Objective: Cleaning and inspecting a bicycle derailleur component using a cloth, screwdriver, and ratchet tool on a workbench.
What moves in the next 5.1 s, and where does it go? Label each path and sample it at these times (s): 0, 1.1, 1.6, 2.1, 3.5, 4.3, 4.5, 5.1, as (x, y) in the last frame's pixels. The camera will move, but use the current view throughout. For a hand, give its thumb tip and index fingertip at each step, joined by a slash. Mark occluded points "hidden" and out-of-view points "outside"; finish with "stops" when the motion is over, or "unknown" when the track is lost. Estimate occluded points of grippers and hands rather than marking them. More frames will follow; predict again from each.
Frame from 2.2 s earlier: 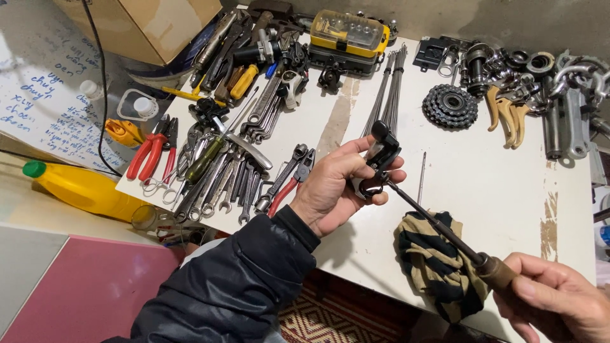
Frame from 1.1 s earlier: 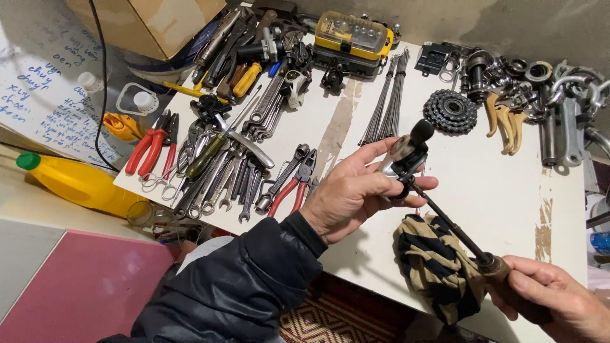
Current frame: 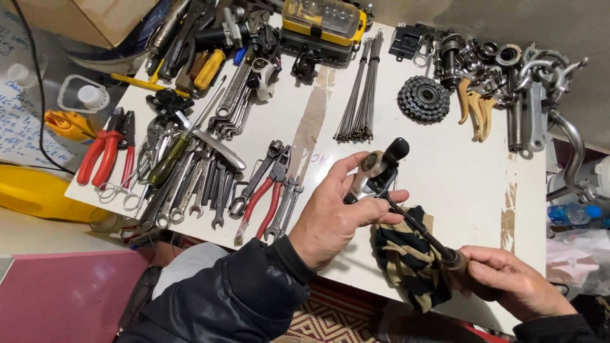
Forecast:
black and silver bicycle gear shifter: (377, 172) (382, 153) (386, 154) (385, 157) (392, 163) (392, 166) (390, 166) (396, 178)
large wooden-handled screwdriver: (446, 253) (443, 235) (445, 231) (443, 226) (448, 225) (449, 226) (449, 223) (450, 213)
left hand: (387, 200)/(378, 156) (395, 175)/(383, 135) (399, 178)/(387, 136) (398, 180)/(386, 142) (405, 185)/(393, 150) (407, 186)/(392, 151) (404, 187)/(388, 149) (403, 205)/(395, 155)
right hand: (465, 260)/(464, 281) (451, 256)/(437, 238) (448, 247)/(432, 232) (436, 242)/(434, 240) (426, 239)/(446, 244) (426, 239)/(443, 243) (428, 238)/(443, 241) (434, 215)/(439, 214)

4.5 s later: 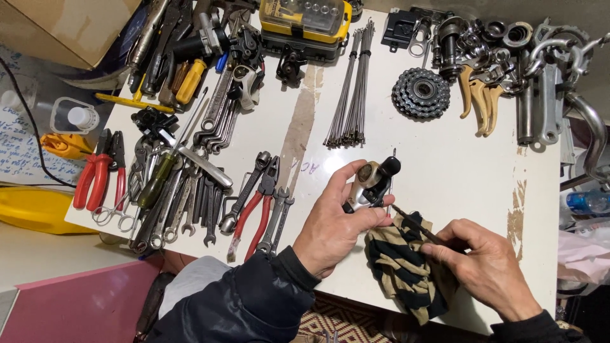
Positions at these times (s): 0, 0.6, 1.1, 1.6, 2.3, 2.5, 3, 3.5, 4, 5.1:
black and silver bicycle gear shifter: (373, 185) (380, 196) (388, 204) (396, 210) (391, 201) (388, 201) (398, 204) (399, 207) (401, 211) (386, 205)
large wooden-handled screwdriver: (439, 242) (442, 230) hidden hidden (499, 286) stops
left hand: (386, 209)/(371, 164) (386, 228)/(380, 170) (398, 235)/(392, 180) (397, 242)/(400, 192) (403, 216)/(389, 175) (400, 211)/(400, 191) (411, 215)/(405, 199) (411, 218)/(409, 209) (413, 222)/(407, 214) (371, 183)/(393, 183)
right hand: (423, 249)/(440, 253) (429, 224)/(437, 221) (419, 213)/(406, 186) (429, 208)/(411, 190) (427, 212)/(412, 189) (422, 214)/(410, 188) (448, 208)/(413, 184) (451, 210)/(410, 185) (453, 214)/(412, 192) (425, 219)/(395, 228)

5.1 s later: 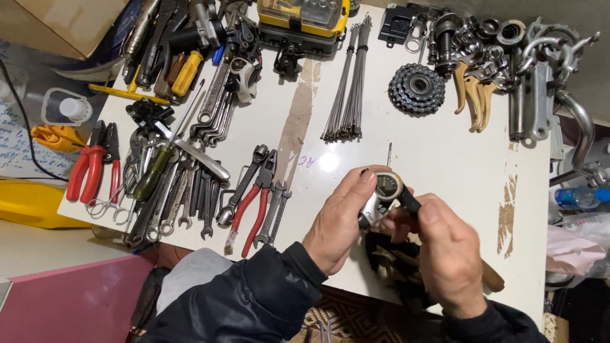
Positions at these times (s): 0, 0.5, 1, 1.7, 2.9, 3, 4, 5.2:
black and silver bicycle gear shifter: (385, 195) (380, 197) (378, 203) (371, 198) (372, 197) (371, 199) (376, 206) (383, 208)
left hand: (371, 173)/(392, 174) (365, 163)/(396, 169) (350, 159)/(390, 189) (357, 158)/(393, 188) (362, 160)/(395, 192) (362, 162)/(398, 197) (365, 168)/(391, 195) (379, 175)/(408, 196)
right hand: (423, 209)/(394, 218) (421, 209)/(380, 195) (411, 222)/(363, 186) (396, 220)/(391, 183) (398, 213)/(397, 224) (393, 218)/(396, 233) (390, 222)/(398, 248) (411, 214)/(402, 216)

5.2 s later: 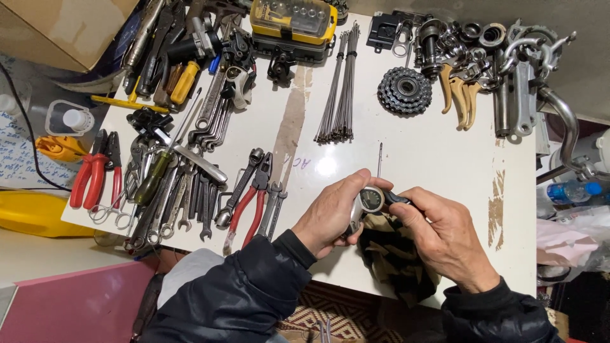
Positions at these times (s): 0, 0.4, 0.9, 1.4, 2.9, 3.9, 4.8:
black and silver bicycle gear shifter: (370, 202) (363, 194) (361, 190) (364, 196) (354, 185) (370, 201) (361, 202)
black and tan striped cloth: (396, 256) (396, 256) (396, 256) (396, 256) (388, 244) (406, 195) (399, 198)
left hand: (364, 170)/(393, 190) (352, 164)/(380, 183) (351, 158)/(379, 180) (361, 161)/(388, 190) (344, 160)/(360, 157) (361, 172)/(379, 168) (345, 160)/(374, 172)
right hand: (396, 207)/(390, 210) (382, 210)/(393, 232) (381, 204)/(374, 207) (388, 206)/(387, 212) (410, 254)/(397, 240) (414, 169)/(405, 177) (398, 177)/(389, 184)

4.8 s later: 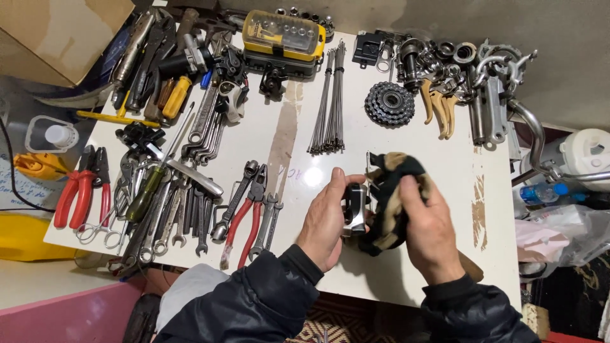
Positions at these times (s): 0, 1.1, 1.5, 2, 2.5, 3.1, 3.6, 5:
black and silver bicycle gear shifter: (356, 208) (355, 205) (354, 204) (350, 202) (350, 195) (347, 197) (354, 189) (346, 196)
black and tan striped cloth: (394, 202) (397, 208) (397, 211) (397, 211) (397, 210) (385, 213) (359, 223) (376, 227)
left hand: (339, 168)/(365, 179) (356, 180)/(361, 172) (351, 172)/(359, 169) (346, 168)/(358, 171) (339, 177)/(363, 182) (335, 175)/(356, 176) (334, 175)/(348, 172) (333, 169)/(350, 172)
right hand: (389, 183)/(381, 190) (418, 166)/(407, 172) (412, 166)/(399, 179) (412, 166)/(400, 181) (411, 168)/(401, 186) (373, 217)/(386, 185) (358, 233)/(353, 214) (373, 225)/(370, 206)

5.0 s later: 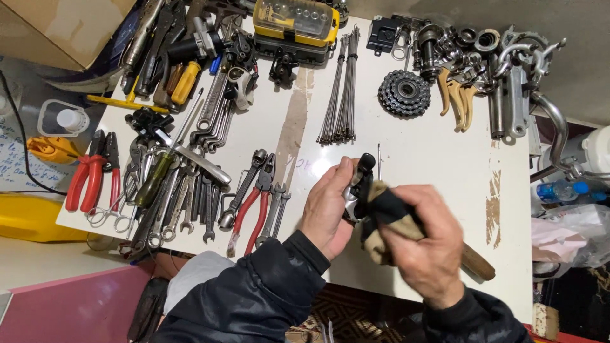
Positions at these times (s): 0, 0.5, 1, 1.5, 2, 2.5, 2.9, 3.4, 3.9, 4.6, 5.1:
black and silver bicycle gear shifter: (358, 189) (362, 185) (368, 196) (367, 189) (373, 198) (371, 192) (377, 191) stops
black and tan striped cloth: (390, 221) (364, 230) (383, 221) (388, 226) (406, 211) (412, 226) (412, 236) (426, 220) (411, 233) stops
left hand: (346, 159)/(364, 163) (349, 163)/(362, 168) (363, 169)/(377, 177) (358, 166)/(367, 170) (374, 178)/(377, 175) (387, 188)/(383, 171) (392, 191)/(387, 165) (373, 168)/(372, 157) (375, 169)/(381, 164) (381, 172)/(388, 174) (373, 170)/(379, 171)
right hand: (386, 219)/(384, 199) (359, 229)/(357, 213) (376, 214)/(380, 197) (379, 225)/(382, 208) (401, 209)/(403, 192) (398, 203)/(399, 192) (409, 212)/(414, 193) (421, 189)/(427, 181) (397, 220)/(396, 195) (408, 206)/(404, 198) (375, 221)/(422, 168)

